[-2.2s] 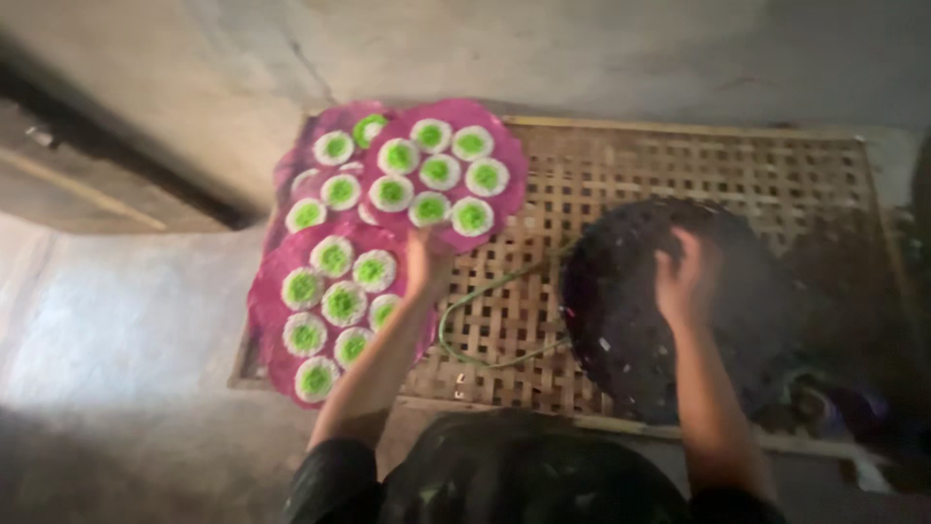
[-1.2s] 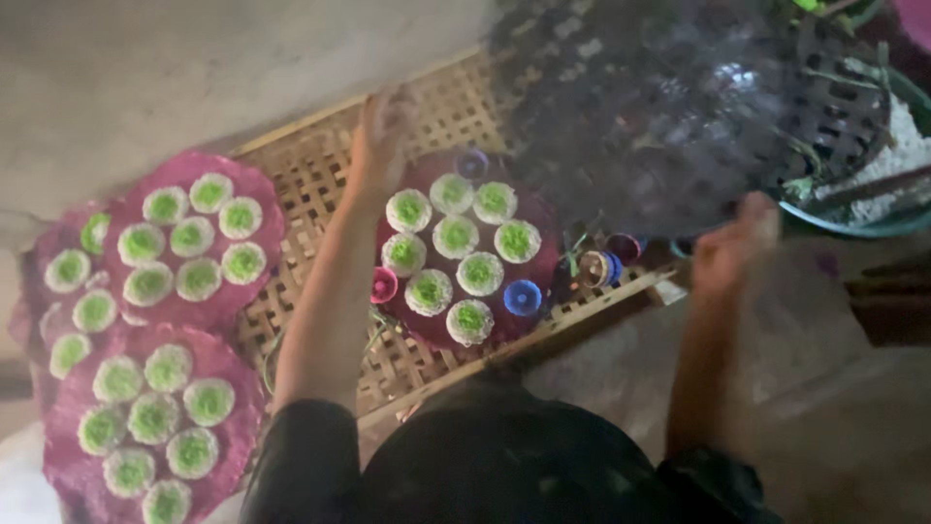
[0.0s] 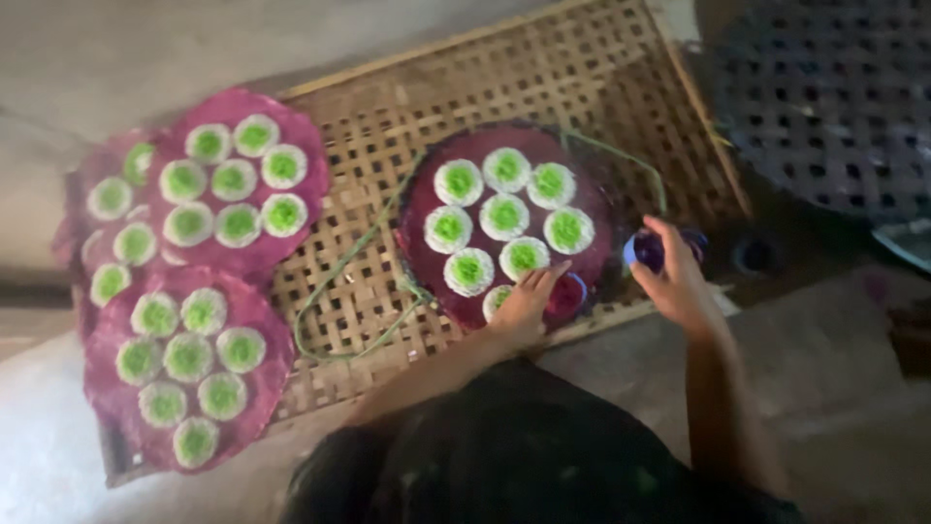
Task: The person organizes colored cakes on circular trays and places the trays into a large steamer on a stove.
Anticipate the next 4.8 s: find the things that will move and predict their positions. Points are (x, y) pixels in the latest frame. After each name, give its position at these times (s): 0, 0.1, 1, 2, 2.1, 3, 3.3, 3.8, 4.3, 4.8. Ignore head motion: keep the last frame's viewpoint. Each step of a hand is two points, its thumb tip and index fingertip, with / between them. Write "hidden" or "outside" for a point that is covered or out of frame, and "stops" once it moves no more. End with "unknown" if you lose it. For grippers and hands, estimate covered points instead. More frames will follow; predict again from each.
dark woven tray with green string handles: (407, 240) (407, 240) (407, 240) (407, 240) (407, 240) (407, 240) (527, 242) (512, 140) (665, 77) outside
pink mat of steamed white cakes with green centers: (505, 226) (505, 226) (505, 226) (494, 235) (479, 244) (266, 262) (282, 269) (282, 269) (282, 269) hidden
small blue cup: (637, 255) (637, 282) hidden hidden hidden hidden hidden hidden hidden hidden
left hand: (545, 321)/(561, 260) (555, 320)/(573, 263) (416, 251)/(399, 224) (423, 216)/(422, 210) (414, 224)/(412, 210) (364, 249)/(360, 226) (422, 213)/(410, 198) (411, 171)/(394, 158) (456, 97)/(447, 84) (923, 294)/(888, 288)
right hand: (628, 262)/(644, 218) (630, 292)/(644, 247) (623, 226)/(650, 192) (594, 199)/(599, 195) (580, 196)/(582, 192) (543, 293)/(559, 284) (587, 325)/(616, 312) (629, 295)/(635, 267) (690, 293)/(719, 262) outside

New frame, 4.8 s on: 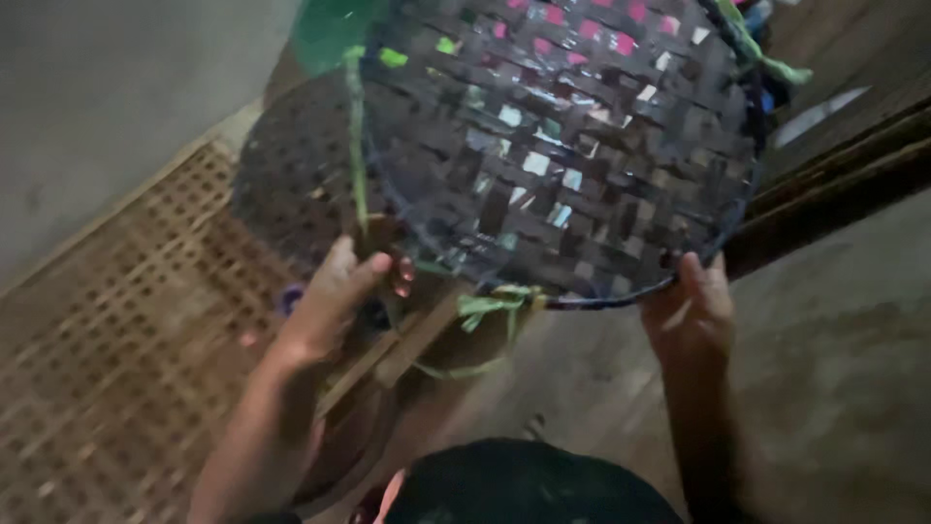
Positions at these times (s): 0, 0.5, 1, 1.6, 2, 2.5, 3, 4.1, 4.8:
dark woven tray with green string handles: (560, 131) outside outside (631, 19) outside outside outside stops
small dark purple cup: hidden hidden hidden hidden hidden hidden hidden (412, 267) (480, 247)
small dark blue cup: (367, 330) (367, 330) (367, 330) (367, 330) (367, 330) (367, 330) (367, 330) (346, 283) (368, 303)
left hand: (379, 244)/(402, 241) (549, 7)/(553, 13) outside/(555, 1) (581, 44)/(559, 42) (595, 43)/(575, 37) (622, 32)/(591, 27) (754, 23)/outside (346, 277)/(321, 284) (395, 252)/(361, 272)
right hand: (688, 247)/(685, 205) outside outside (728, 3)/(721, 0) outside outside outside (439, 254)/(393, 262) (511, 250)/(469, 244)

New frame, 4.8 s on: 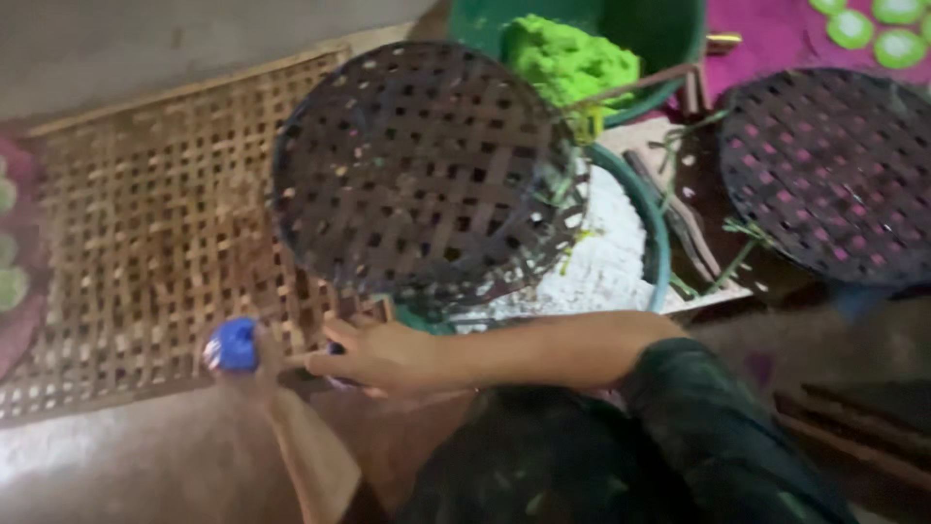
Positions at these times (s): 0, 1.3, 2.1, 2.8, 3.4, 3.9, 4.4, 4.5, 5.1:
dark woven tray with green string handles: (836, 175) (836, 175) (872, 183) outside outside stops
pink mat of green cakes with white centers: (873, 26) (873, 26) (873, 26) (873, 26) (888, 22) (926, 2) outside outside outside
small dark purple cup: (342, 364) (670, 113) (709, 113) stops
small dark blue cup: (233, 346) (715, 152) (670, 162) stops
left hand: (284, 317)/(255, 314) (732, 173)/(682, 137) (741, 225)/(715, 193) (906, 107)/(898, 74) (798, 59)/(782, 61) (848, 32)/(854, 3) (927, 39)/outside (890, 95)/(909, 32) (815, 226)/(807, 190)
right hand: (363, 385)/(313, 363) (661, 144)/(666, 90) outside outside outside outside outside outside (835, 114)/(838, 79)

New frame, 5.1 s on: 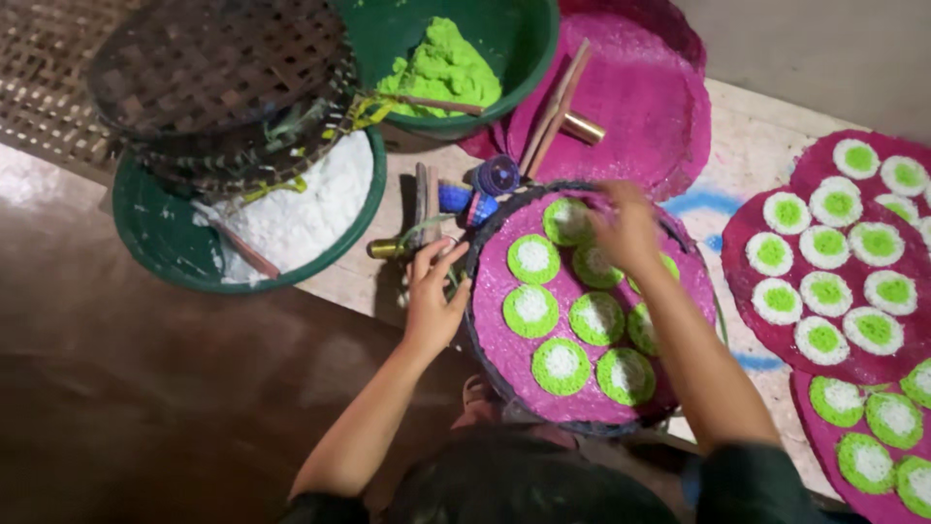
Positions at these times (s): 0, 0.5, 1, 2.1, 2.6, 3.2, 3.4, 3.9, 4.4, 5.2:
dark woven bamboo tray: (218, 70) (218, 70) (218, 70) (218, 70) (232, 59) (175, 14) (295, 62) (572, 294) (554, 290) (502, 316)
small blue cup: hidden hidden (478, 199) (510, 196) (510, 196) (510, 196) (510, 196) hidden hidden hidden
small dark purple cup: (498, 175) (502, 164) (520, 192) (680, 271) (650, 272) (659, 278) (667, 288) hidden hidden hidden
left hand: (470, 284)/(467, 246) (487, 202)/(479, 163) (488, 219)/(482, 182) (401, 237)/(388, 210) (190, 117)/(147, 134) (138, 78)/(101, 85) (192, 126)/(178, 90) (448, 271)/(446, 242) (455, 268)/(442, 238) (734, 238)/(710, 219)
right hand: (585, 218)/(602, 189) (497, 181)/(509, 136) (522, 218)/(521, 166) (650, 269)/(689, 233) (623, 257)/(636, 230) (666, 282)/(678, 262) (688, 277)/(707, 243) (710, 349)/(732, 325) (696, 343)/(722, 322) (909, 314)/(930, 321)

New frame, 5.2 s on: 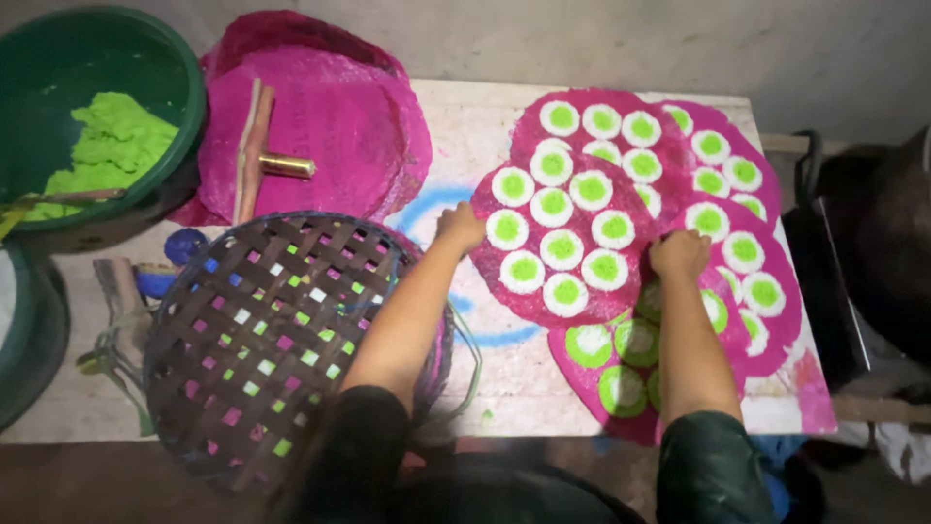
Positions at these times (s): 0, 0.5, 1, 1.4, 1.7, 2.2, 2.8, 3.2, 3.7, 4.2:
dark pink mat of white cakes with green centers: (561, 240) (565, 238) (365, 269) (314, 341) stops
small dark blue cup: (154, 284) (154, 284) (154, 284) (154, 284) (154, 284) (160, 252) (148, 274) (167, 363) (241, 436) (235, 428)
small brown cup: hidden hidden hidden hidden hidden hidden (148, 257) (206, 237) (287, 230) (426, 307)
small purple cup: hidden hidden hidden hidden hidden hidden (200, 256) (240, 256) (259, 238) (259, 238)
left hand: (486, 221)/(466, 208) (487, 208)/(475, 201) (209, 241)/(196, 233) (178, 367)/(163, 361) (153, 323)/(127, 303) (156, 283)/(112, 256) (176, 296)/(123, 253) (177, 389)/(131, 340) (233, 474)/(206, 418) (232, 467)/(191, 398)
right hand: (656, 238)/(676, 238) (652, 213)/(660, 211) (495, 201)/(502, 202) (423, 272)/(430, 266) (282, 242)/(281, 224) (181, 264)/(188, 238) (144, 293)/(136, 250) (208, 268)/(188, 219) (271, 267)/(282, 210) (407, 323)/(441, 275)

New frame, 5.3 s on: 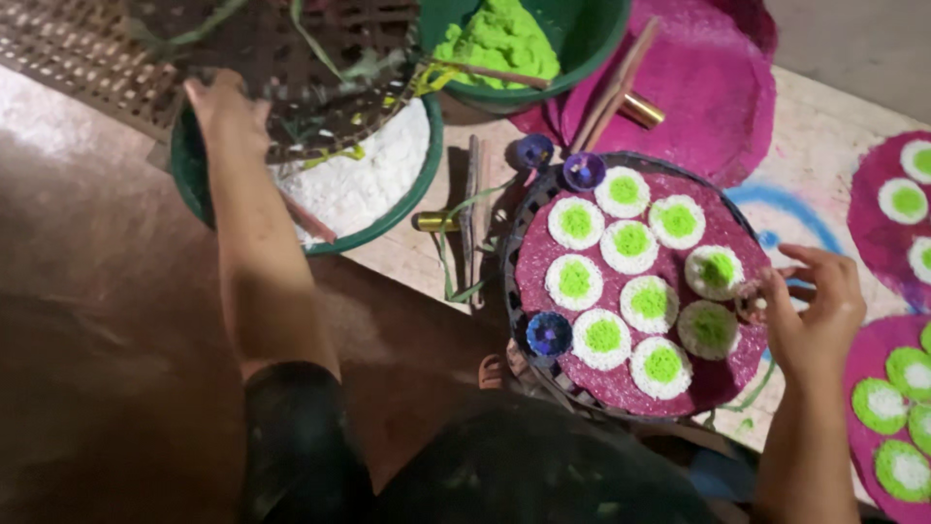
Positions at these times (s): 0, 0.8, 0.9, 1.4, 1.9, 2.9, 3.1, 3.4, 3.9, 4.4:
pink mat of green cakes with white centers: (890, 415) (890, 415) (890, 415) (890, 415) (890, 415) outside outside (784, 309) (631, 302) (638, 299)
woven tray with green and red strings: (284, 51) (654, 235) (665, 272) (633, 294) stops
left hand: (228, 72)/(202, 62) (474, 239)/(493, 195) (495, 263)/(502, 225) (487, 284)/(487, 255) (601, 295)/(594, 258) (929, 352)/(922, 339) outside (687, 221)/(673, 213) (489, 240)/(478, 225) (531, 186)/(535, 143)
right hand: (770, 272)/(781, 255) (859, 325)/(874, 276) (824, 359)/(860, 322) (756, 378)/(791, 348) (870, 422)/(888, 403) outside outside outside (794, 300)/(794, 291) (799, 320)/(799, 313)

